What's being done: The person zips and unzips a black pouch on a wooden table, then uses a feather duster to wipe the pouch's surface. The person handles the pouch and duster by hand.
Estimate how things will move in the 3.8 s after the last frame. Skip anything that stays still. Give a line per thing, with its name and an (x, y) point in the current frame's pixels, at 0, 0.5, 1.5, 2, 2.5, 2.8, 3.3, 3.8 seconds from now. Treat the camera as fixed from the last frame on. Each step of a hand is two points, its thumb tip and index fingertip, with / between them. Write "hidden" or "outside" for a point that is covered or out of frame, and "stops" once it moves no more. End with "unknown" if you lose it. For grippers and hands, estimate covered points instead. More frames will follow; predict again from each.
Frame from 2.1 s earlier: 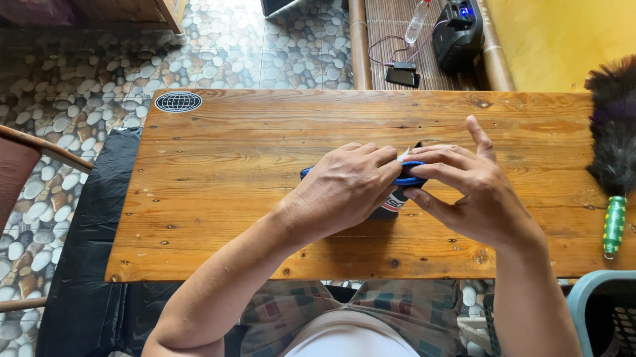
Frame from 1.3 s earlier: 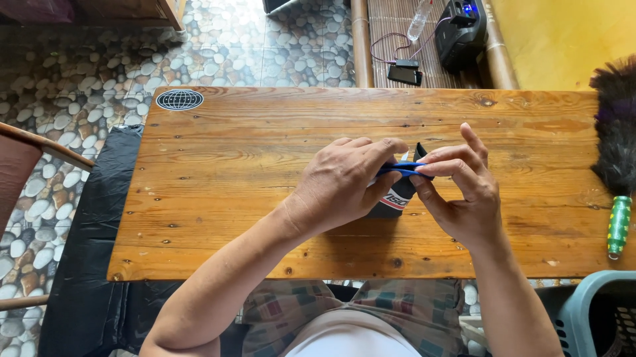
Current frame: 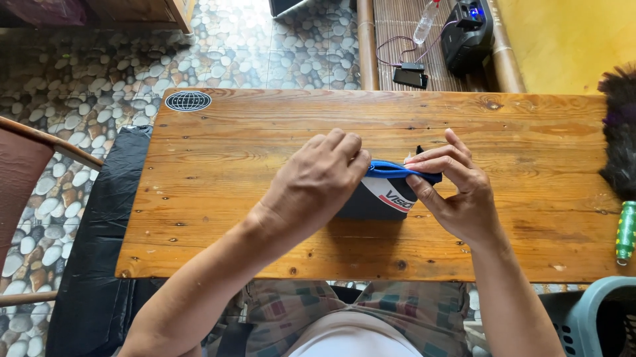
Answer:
black zippered pouch: (374, 194) (376, 194) (387, 203) (386, 203) (368, 187) (366, 180) (378, 151) (383, 152)
left hand: (347, 162)/(357, 162) (354, 169)/(365, 161) (402, 169)/(409, 165) (414, 160)/(431, 145) (344, 187)/(340, 148) (366, 162)/(359, 133) (351, 108)/(348, 119) (366, 113)/(351, 127)
right hand: (407, 178)/(407, 173) (408, 179)/(408, 173) (404, 184)/(415, 166) (400, 186)/(409, 164) (403, 176)/(405, 155) (382, 182)/(386, 146) (423, 130)/(418, 135) (412, 112)/(415, 133)

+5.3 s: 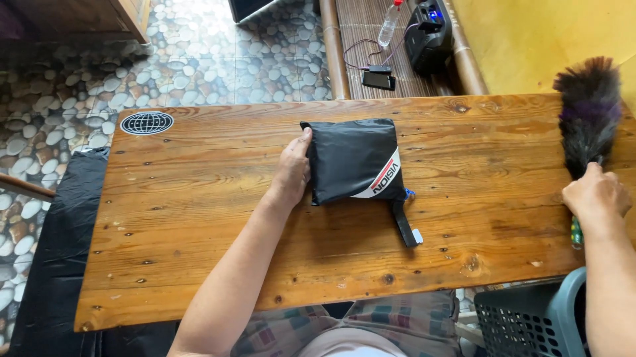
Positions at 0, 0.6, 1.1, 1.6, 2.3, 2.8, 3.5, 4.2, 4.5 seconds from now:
black zippered pouch: (354, 162) (353, 159) (357, 153) (372, 146) (368, 168) (374, 157) (372, 168) (362, 151) (365, 150)
feather duster with green handle: (585, 149) (426, 174) (396, 201) (488, 162) (444, 185) (387, 203) (539, 133) stops
left hand: (307, 128)/(317, 143) (279, 125)/(322, 134) (322, 140)/(318, 129) (346, 161)/(336, 128) (337, 202)/(326, 178) (332, 202)/(321, 167) (332, 164)/(320, 172) (327, 127)/(326, 126) (339, 130)/(332, 130)
right hand: (581, 185)/(591, 176) (452, 230)/(448, 197) (440, 256)/(428, 214) (499, 218)/(502, 193) (462, 249)/(459, 209) (440, 257)/(424, 218) (477, 125)/(491, 155) (395, 115)/(385, 129) (395, 118)/(390, 130)

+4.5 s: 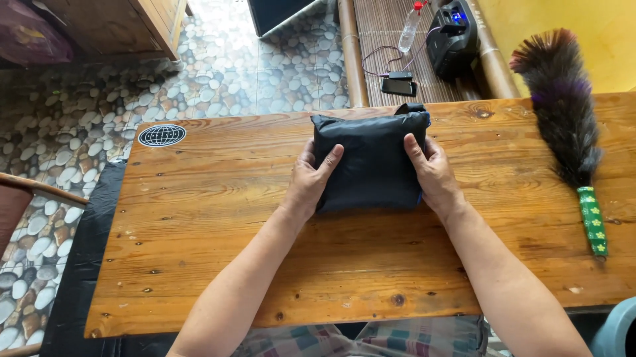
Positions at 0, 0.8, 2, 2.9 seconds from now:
black zippered pouch: (371, 162) (366, 171) (392, 158) (364, 172)
left hand: (343, 142)/(337, 142) (325, 131)/(330, 141) (303, 135)/(323, 133) (320, 133)/(332, 153)
right hand: (402, 128)/(399, 140) (402, 133)/(398, 146) (408, 183)/(419, 150) (398, 153)/(402, 146)

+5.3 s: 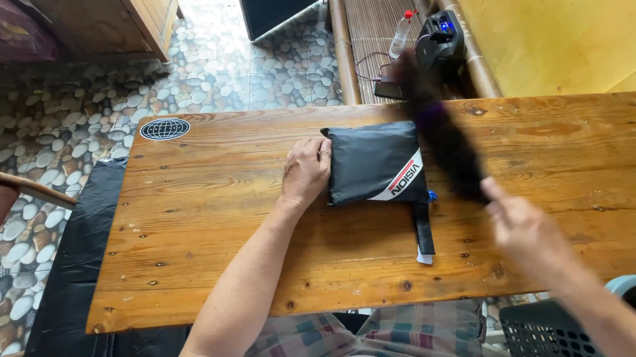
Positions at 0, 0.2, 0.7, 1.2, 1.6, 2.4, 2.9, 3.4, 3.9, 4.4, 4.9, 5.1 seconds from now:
black zippered pouch: (376, 164) (375, 164) (377, 163) (375, 155) (374, 158) (373, 156) (377, 155) (382, 149) (370, 162) (375, 158) (377, 130) (378, 151)
feather duster with green handle: (457, 159) (557, 135) (592, 124) stops
left hand: (327, 144)/(329, 145) (335, 141)/(329, 147) (341, 141)/(330, 143) (323, 129)/(330, 130) (335, 124)/(335, 134) (335, 126)/(330, 137) (332, 128)/(334, 140) (346, 137)/(343, 162) (338, 123)/(339, 140) (347, 133)/(345, 145) (332, 133)/(343, 129) (295, 121)/(347, 136)
right hand: (493, 215)/(485, 181) (569, 169)/(581, 162) (444, 135)/(440, 136) (407, 124)/(404, 123) (400, 130)/(402, 132) (398, 131)/(403, 132) (403, 126)/(407, 131) (418, 117)/(413, 131) (401, 124)/(396, 139) (418, 125)/(437, 121) (418, 132)/(409, 123) (428, 138)/(414, 125)

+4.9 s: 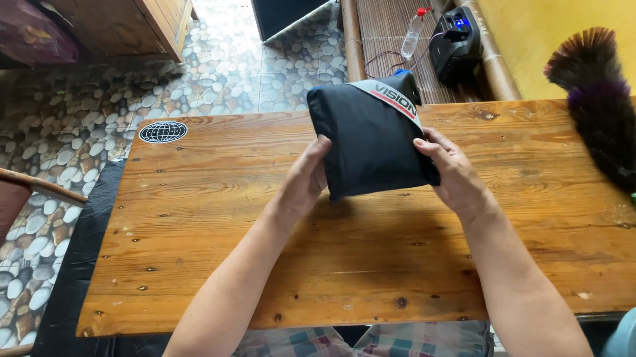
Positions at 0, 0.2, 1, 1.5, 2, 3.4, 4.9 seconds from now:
black zippered pouch: (373, 137) (373, 159) (368, 175) (372, 177) (373, 178) (366, 193) (371, 171)
left hand: (323, 140)/(337, 135) (284, 128)/(340, 143) (333, 139)/(335, 143) (335, 139)/(338, 144) (336, 140)/(338, 145) (370, 182)/(351, 150) (330, 138)/(331, 143)
right hand: (416, 140)/(407, 130) (426, 147)/(413, 132) (396, 141)/(395, 144) (424, 118)/(404, 144) (417, 128)/(408, 155) (364, 183)/(378, 148) (398, 155)/(410, 148)

